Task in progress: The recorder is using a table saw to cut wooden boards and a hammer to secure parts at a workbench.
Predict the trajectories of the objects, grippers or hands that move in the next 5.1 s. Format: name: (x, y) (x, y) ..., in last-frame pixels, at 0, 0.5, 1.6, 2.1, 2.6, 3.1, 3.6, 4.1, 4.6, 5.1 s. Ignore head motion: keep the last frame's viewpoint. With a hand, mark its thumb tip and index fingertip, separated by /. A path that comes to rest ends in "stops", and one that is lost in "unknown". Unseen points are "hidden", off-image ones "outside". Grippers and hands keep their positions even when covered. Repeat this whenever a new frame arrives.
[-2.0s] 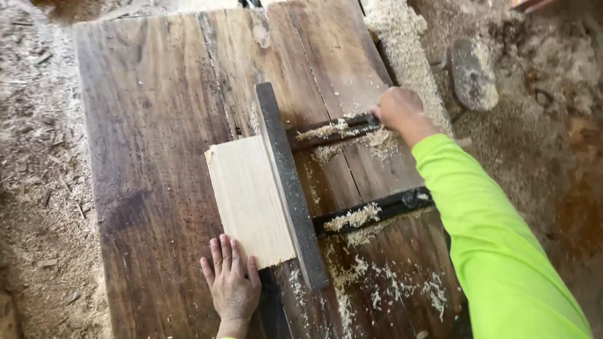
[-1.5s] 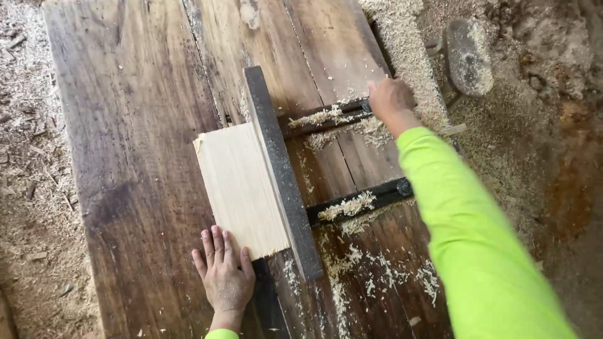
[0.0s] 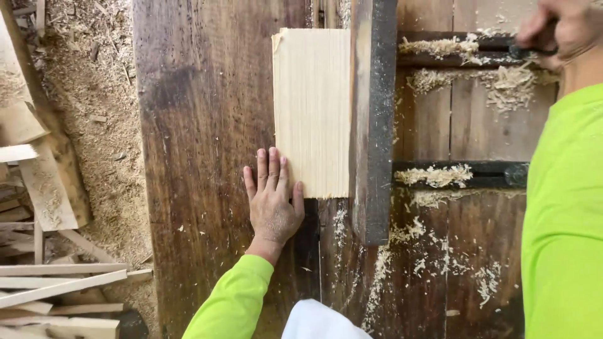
left hand: (298, 181)/(281, 155) (297, 177)/(280, 152) (284, 185)/(269, 161) outside outside outside outside outside outside outside

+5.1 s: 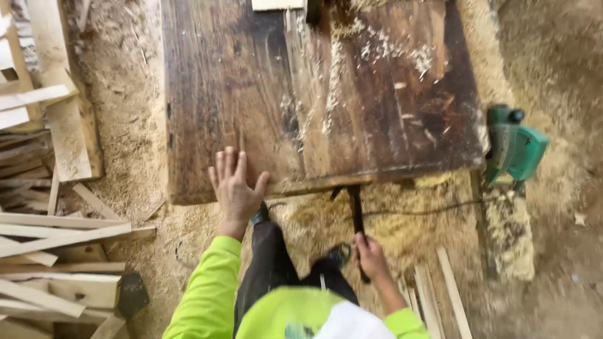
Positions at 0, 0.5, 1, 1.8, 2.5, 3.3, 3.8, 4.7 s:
claw hammer with dark handle: (358, 224) (358, 207) (362, 227) (381, 264) (383, 262) (399, 201) (404, 134) (412, 101)
dark wooden saw tabletop: (316, 75) (308, 104) (310, 94) (318, 96) (318, 96) (317, 94) (322, 100) (321, 82)
left hand: (260, 168)/(227, 146) (180, 173)/(210, 166) (179, 177)/(209, 170) (179, 177)/(208, 175) (181, 177)/(210, 177) (185, 177)/(212, 182) (238, 186)/(241, 204) (195, 136)/(158, 128)
right hand: (357, 232)/(351, 241) (359, 224)/(352, 240) (365, 243)/(358, 263) (378, 282)/(363, 298) (380, 280)/(364, 296) (393, 227)/(388, 246) (405, 162)/(406, 162) (434, 98)/(448, 97)

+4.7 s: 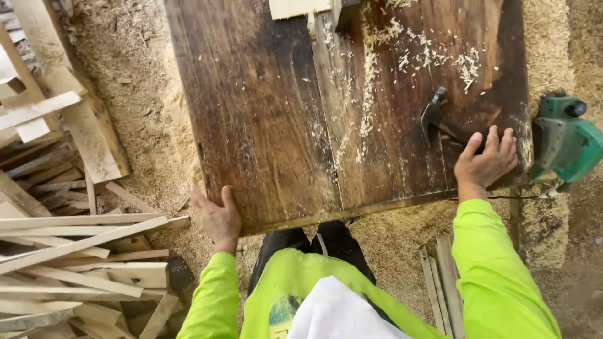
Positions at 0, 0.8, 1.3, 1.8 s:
dark wooden saw tabletop: (349, 89) (346, 78) (350, 96) (349, 130)
left hand: (235, 185)/(198, 180) (223, 178)/(207, 186) (222, 181)/(215, 192) (220, 180)/(215, 196)

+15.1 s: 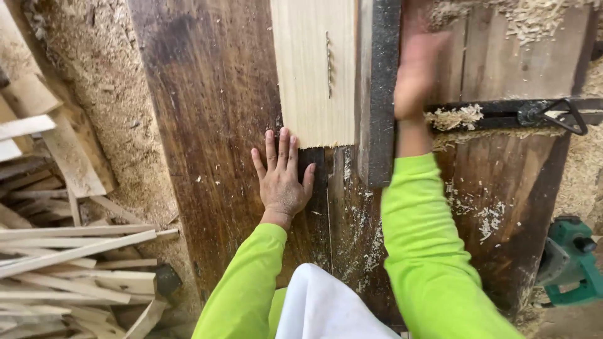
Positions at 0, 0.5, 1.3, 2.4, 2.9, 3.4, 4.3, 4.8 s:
black triangular clamp screw: (556, 114) (556, 114) (571, 117) (558, 114) stops
right hand: (463, 37)/outside outside (586, 90)/(567, 92) (576, 117)/(585, 117) unknown

